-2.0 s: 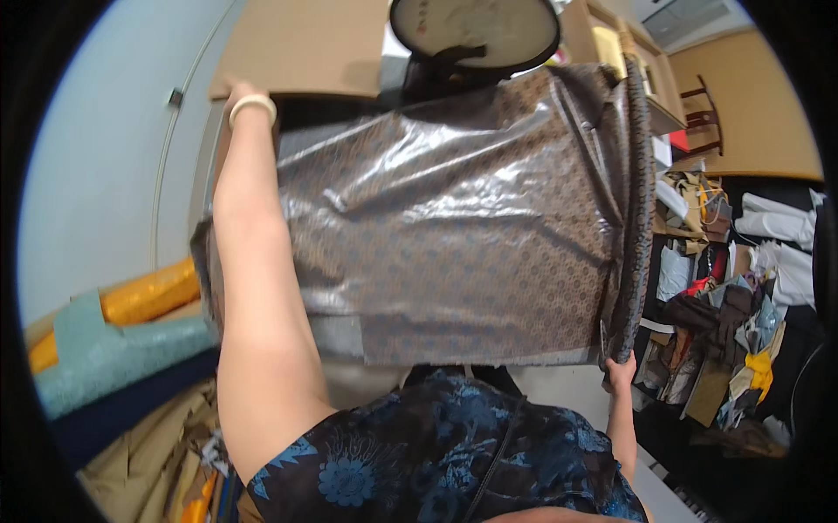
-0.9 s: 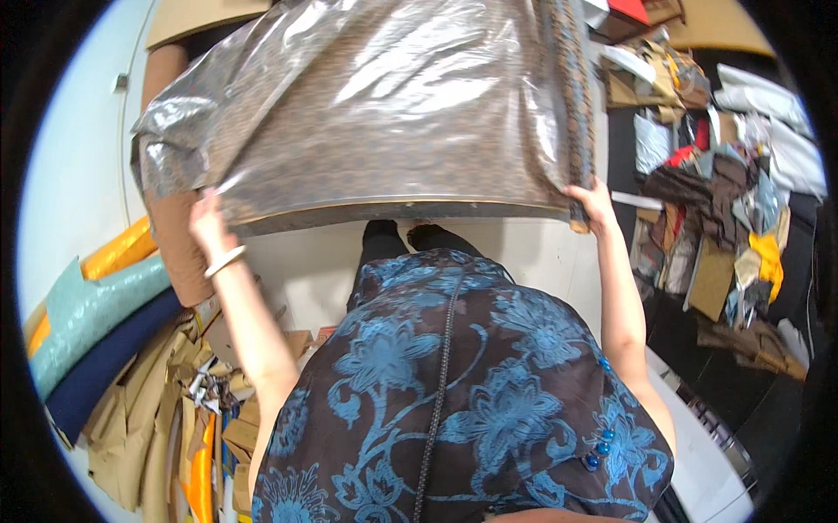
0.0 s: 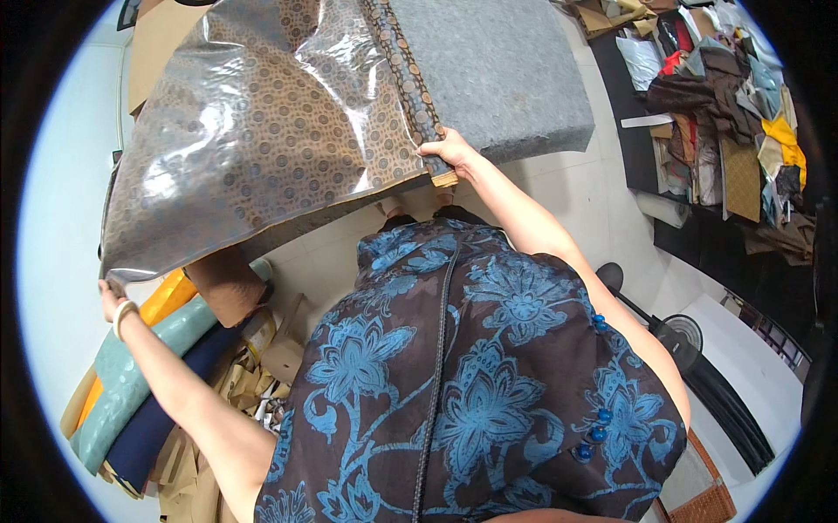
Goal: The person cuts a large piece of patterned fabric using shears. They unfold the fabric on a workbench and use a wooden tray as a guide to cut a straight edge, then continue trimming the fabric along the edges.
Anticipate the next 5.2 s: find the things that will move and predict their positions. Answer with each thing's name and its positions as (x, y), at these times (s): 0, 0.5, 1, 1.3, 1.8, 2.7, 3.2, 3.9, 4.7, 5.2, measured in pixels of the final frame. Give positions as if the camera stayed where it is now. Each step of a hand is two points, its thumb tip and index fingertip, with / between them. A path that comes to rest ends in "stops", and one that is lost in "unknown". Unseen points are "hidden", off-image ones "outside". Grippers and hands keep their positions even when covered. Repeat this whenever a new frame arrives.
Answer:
roll of blue-brown patterned fabric: (275, 124) (309, 115) (312, 122) (311, 126) (309, 124) (313, 95) (303, 135) (300, 128) (257, 178) (233, 245)
left hand: (99, 277)/(106, 275) (374, 163)/(368, 165) (398, 167)/(395, 160) (288, 168)/(297, 170) (409, 151)/(412, 156) (258, 206)/(244, 198) (115, 329)/(109, 313) (282, 225)/(292, 242) (436, 200)/(441, 195) (452, 209)/(451, 201)
right hand: (418, 151)/(417, 139) (419, 146)/(416, 137) (416, 141)/(414, 135) (420, 136)/(417, 132) (412, 135)/(413, 131) (414, 128)/(411, 119) (445, 93)/(425, 105) (447, 62)/(451, 37) (275, 244)/(273, 241) (134, 289)/(133, 286)

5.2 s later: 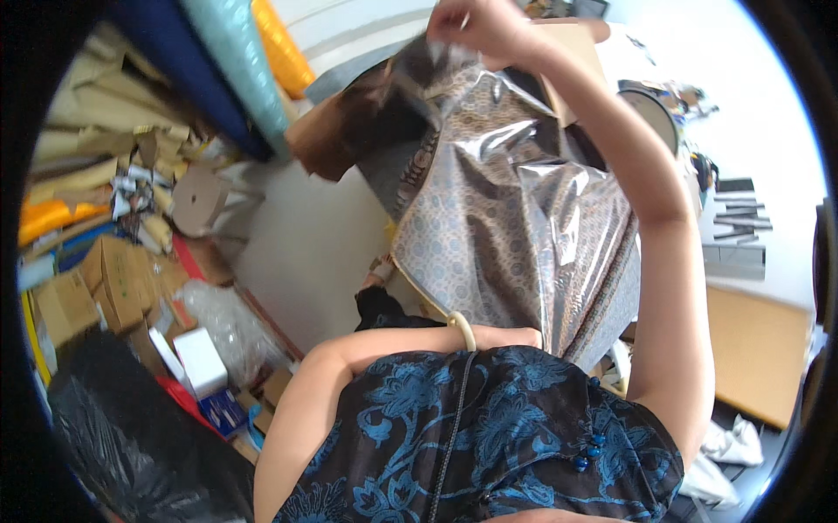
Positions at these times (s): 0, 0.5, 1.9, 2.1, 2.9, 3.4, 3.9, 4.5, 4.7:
roll of blue-brown patterned fabric: (511, 209) (535, 230) (465, 248) (467, 245) (476, 251) (480, 252) (474, 248) (483, 253) (484, 252)
left hand: (532, 376)/(528, 371) (386, 223)/(386, 218) (282, 123)/(283, 122) (294, 121)/(290, 122) (297, 122)/(304, 111) (292, 116)/(301, 103) (293, 121)/(297, 114) (291, 120)/(299, 108) (288, 109)/(297, 97)

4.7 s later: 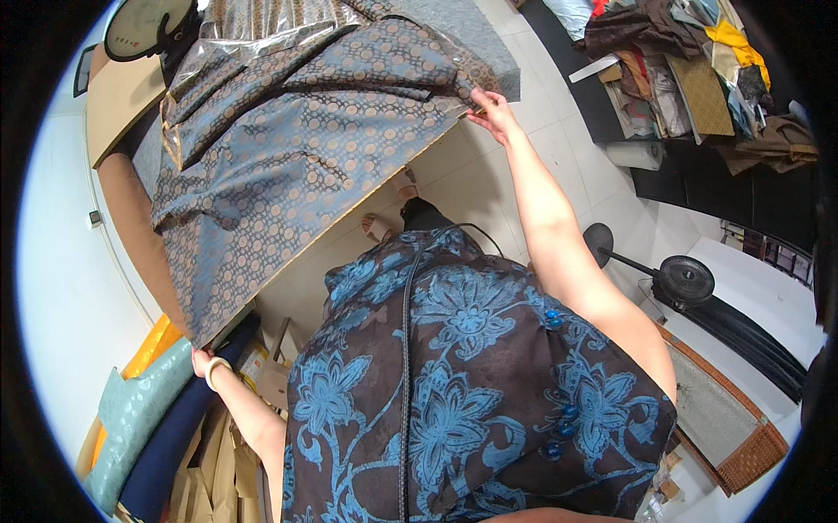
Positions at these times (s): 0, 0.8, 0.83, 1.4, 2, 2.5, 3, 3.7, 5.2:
roll of blue-brown patterned fabric: (308, 128) (305, 132) (307, 130) (305, 135) (310, 118) (313, 100) (283, 74) stops
left hand: (202, 347)/(193, 340) (179, 348)/(177, 346) (181, 348)/(178, 345) (195, 344)/(190, 343) (410, 169)/(418, 170) (430, 145)/(432, 146) (428, 145)/(428, 146) (466, 4)/(451, 4) unknown
right hand: (481, 88)/(481, 95) (477, 99)/(464, 115) (470, 105)/(461, 118) (447, 126)/(452, 128) (450, 128)/(450, 128) (539, 104)/(535, 106) outside outside unknown

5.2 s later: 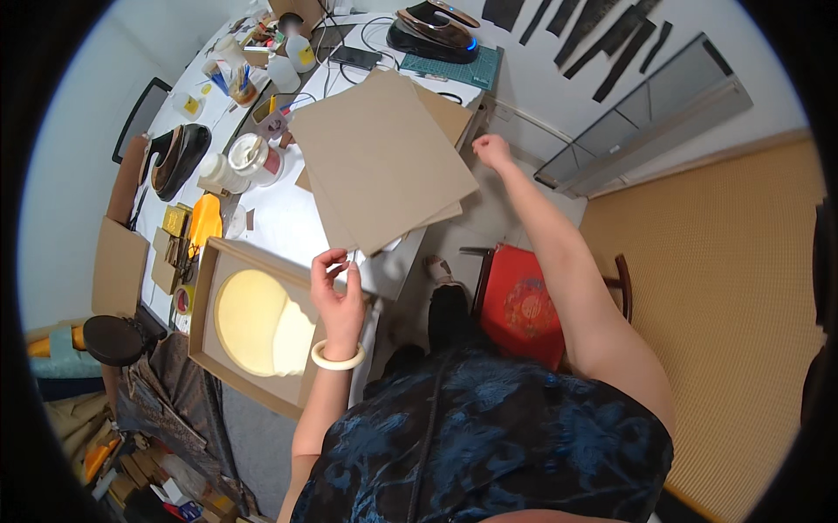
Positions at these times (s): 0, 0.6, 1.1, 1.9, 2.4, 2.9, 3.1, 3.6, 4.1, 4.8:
roll of blue-brown patterned fabric: (170, 412) (170, 412) (170, 412) (170, 412) (170, 412) (170, 412) (170, 412) (199, 439) (198, 446) (198, 449)
black tailor's shears: (445, 97) (446, 82) (417, 85) outside outside outside (247, 518) (247, 506) (241, 504) (238, 503)
left hand: (353, 269)/(344, 259) (429, 243)/(421, 198) (434, 200)/(396, 182) outside outside outside (224, 503)/(227, 500) (224, 472)/(229, 470) (231, 480)/(233, 480) (230, 483)/(233, 483)
right hand: (473, 145)/(472, 149) (461, 72)/(460, 69) (478, 87)/(477, 84) outside outside outside outside (245, 517)/(252, 516) (234, 513)/(236, 509) (234, 511)/(235, 506)

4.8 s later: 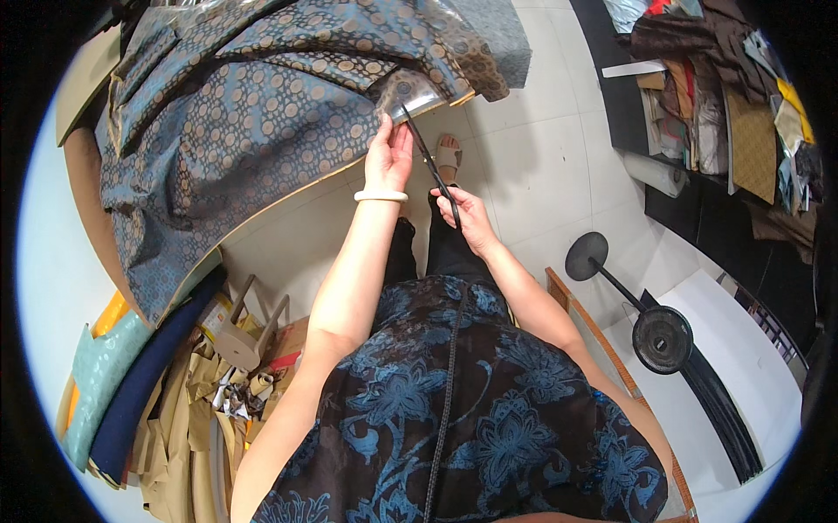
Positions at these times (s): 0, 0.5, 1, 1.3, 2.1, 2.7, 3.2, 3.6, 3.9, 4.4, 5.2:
black tailor's shears: (431, 165) (427, 161) (427, 161) (429, 159) (437, 152) (437, 151) (437, 151) (438, 152) (436, 148) (432, 144) (431, 138)
left hand: (383, 117)/(388, 117) (388, 118)/(391, 119) (388, 118)/(391, 120) (389, 117)/(395, 118) (400, 109)/(405, 115) stops
right hand: (439, 201)/(432, 194) (436, 199)/(429, 192) (434, 199)/(428, 192) (436, 198)/(430, 191) (444, 191)/(438, 184) (444, 191)/(438, 184) (443, 192)/(438, 185) (443, 190)/(439, 182) (439, 182)/(434, 175) (436, 178)/(431, 171) (434, 174)/(430, 167)

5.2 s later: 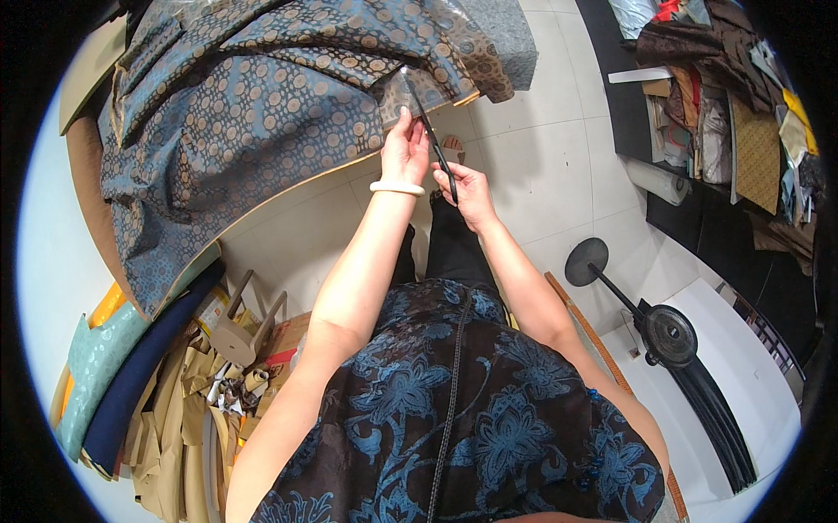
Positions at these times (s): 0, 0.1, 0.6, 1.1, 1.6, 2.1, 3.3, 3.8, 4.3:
roll of blue-brown patterned fabric: (278, 111) (277, 112) (276, 104) (275, 81) (273, 86) (274, 94) (261, 59) (245, 42) (174, 109)
black tailor's shears: (433, 137) (433, 137) (443, 155) (448, 146) (507, 121) outside outside outside outside
left hand: (403, 109)/(407, 112) (403, 109)/(407, 111) (413, 128)/(415, 128) (355, 42)/(348, 44) (344, 102)/(334, 93) (342, 134)/(347, 135) (364, 121)/(394, 126) (65, 143)/(77, 144) (77, 233)/(84, 220)
right hand: (436, 175)/(432, 167) (435, 175)/(431, 167) (451, 198)/(446, 190) (453, 190)/(450, 178) (488, 141)/(501, 128) (480, 17)/(501, 2) (491, 33)/(511, 20) (483, 24)/(488, 5) (349, 59)/(346, 23)

